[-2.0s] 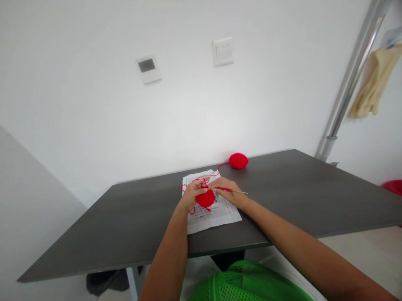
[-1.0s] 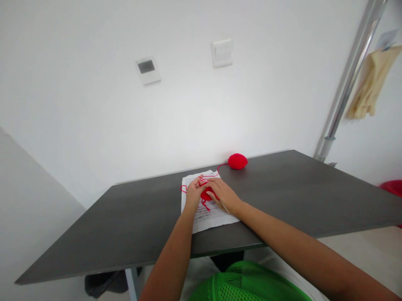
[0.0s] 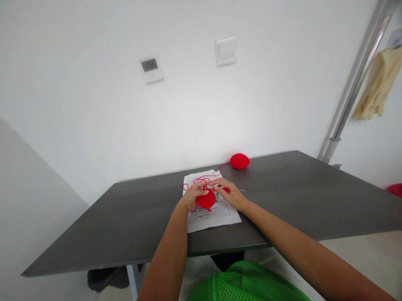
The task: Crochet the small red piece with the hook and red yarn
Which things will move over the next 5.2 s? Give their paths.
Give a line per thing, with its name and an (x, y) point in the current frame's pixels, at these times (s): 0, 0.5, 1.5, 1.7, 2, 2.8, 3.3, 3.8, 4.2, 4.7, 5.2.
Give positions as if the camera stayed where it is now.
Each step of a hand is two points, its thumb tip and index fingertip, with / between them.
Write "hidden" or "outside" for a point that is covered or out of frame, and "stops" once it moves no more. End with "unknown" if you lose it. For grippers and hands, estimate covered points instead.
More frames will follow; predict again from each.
small red crochet piece: (206, 199) (201, 200) (197, 201) (194, 200) (195, 200) (198, 200) (203, 198) (205, 197) stops
left hand: (209, 193)/(213, 183) (206, 194)/(212, 182) (203, 194)/(206, 182) (200, 192)/(205, 183) (200, 193)/(204, 184) (204, 193)/(206, 187) (210, 192)/(210, 179) (210, 191)/(211, 180) stops

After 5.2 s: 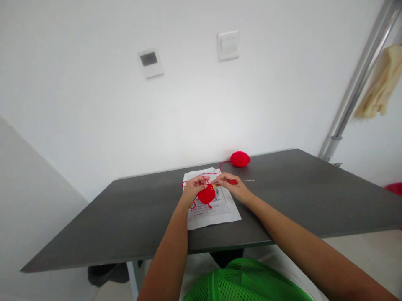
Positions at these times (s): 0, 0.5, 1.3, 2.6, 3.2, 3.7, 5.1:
red-handled crochet hook: (232, 181) (232, 182) (227, 187) (224, 190) (227, 182) (232, 180) (229, 186)
right hand: (218, 181)/(215, 183) (218, 182)/(214, 184) (215, 186)/(212, 187) (213, 188)/(210, 187) (216, 182)/(215, 186) (219, 183)/(218, 185) (216, 187)/(212, 187)

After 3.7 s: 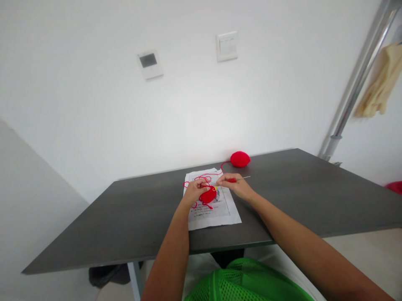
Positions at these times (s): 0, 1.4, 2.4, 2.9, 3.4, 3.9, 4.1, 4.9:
red-handled crochet hook: (232, 180) (229, 186) (230, 183) (227, 189) (227, 190) (228, 182) stops
left hand: (211, 189)/(211, 182) (210, 192)/(211, 184) (210, 183)/(212, 180) (207, 179)/(210, 178) (206, 178)/(208, 181) (209, 185)/(211, 184) stops
right hand: (219, 183)/(218, 185) (216, 188)/(212, 187) (217, 182)/(212, 182) (216, 185)/(211, 184) (214, 188)/(209, 188) (216, 183)/(211, 183) stops

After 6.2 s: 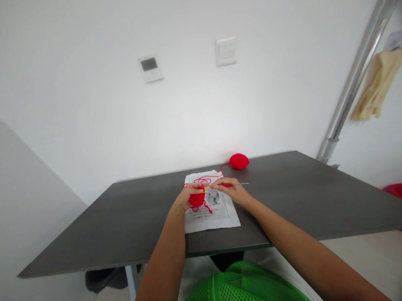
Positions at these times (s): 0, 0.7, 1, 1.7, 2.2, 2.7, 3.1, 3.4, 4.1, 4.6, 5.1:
small red crochet piece: (197, 198) (195, 199) (197, 200) (199, 201) (198, 201) (198, 201) (201, 201) (204, 199) (203, 199) (205, 200) (205, 196)
left hand: (203, 192)/(207, 185) (202, 192)/(207, 187) (204, 194)/(207, 187) (206, 197)/(209, 193) (206, 196)/(208, 193) (206, 196)/(208, 192) (208, 194)/(208, 190) (208, 193)/(208, 189) (209, 192)/(208, 187) (211, 193)/(212, 187) (210, 191)/(210, 184)
right hand: (215, 187)/(212, 188) (215, 189)/(213, 189) (217, 187)/(215, 188) (218, 189)/(216, 192) (219, 187)/(217, 190) (218, 186)/(217, 189) (218, 183)/(217, 185) (218, 180)/(218, 181) (217, 180)/(217, 181) (213, 189)/(210, 188) (214, 185)/(212, 185)

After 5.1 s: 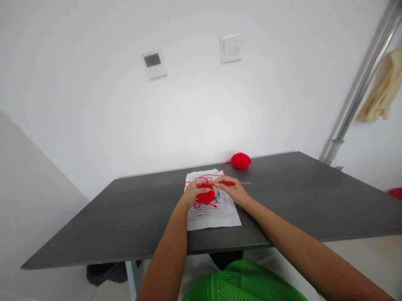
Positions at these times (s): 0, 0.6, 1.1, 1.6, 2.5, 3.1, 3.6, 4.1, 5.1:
red-handled crochet hook: (229, 183) (230, 182) (230, 183) (230, 182) (231, 183) (232, 182) (231, 185) (225, 190) (221, 196)
right hand: (216, 184)/(213, 184) (217, 184)/(215, 183) (216, 184)/(214, 184) (217, 184)/(215, 185) (217, 183)/(216, 185) (218, 183)/(218, 185) (218, 186)/(217, 189) (214, 189)/(213, 193) (212, 192)/(206, 191)

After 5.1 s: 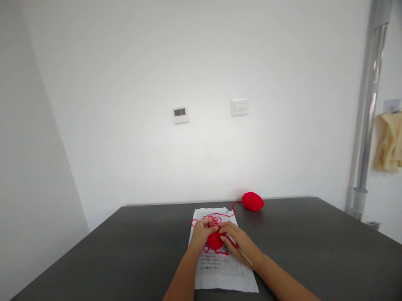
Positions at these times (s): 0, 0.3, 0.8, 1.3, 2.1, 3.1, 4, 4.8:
red-handled crochet hook: (234, 244) (234, 244) (233, 245) (232, 246) hidden (237, 236) (243, 229) (243, 226)
right hand: (224, 238)/(218, 235) (224, 237)/(217, 235) (221, 238)/(213, 235) (223, 236)/(217, 235) (223, 236)/(216, 232) (227, 232)/(220, 230) (230, 230)/(225, 230) (232, 226)/(228, 223)

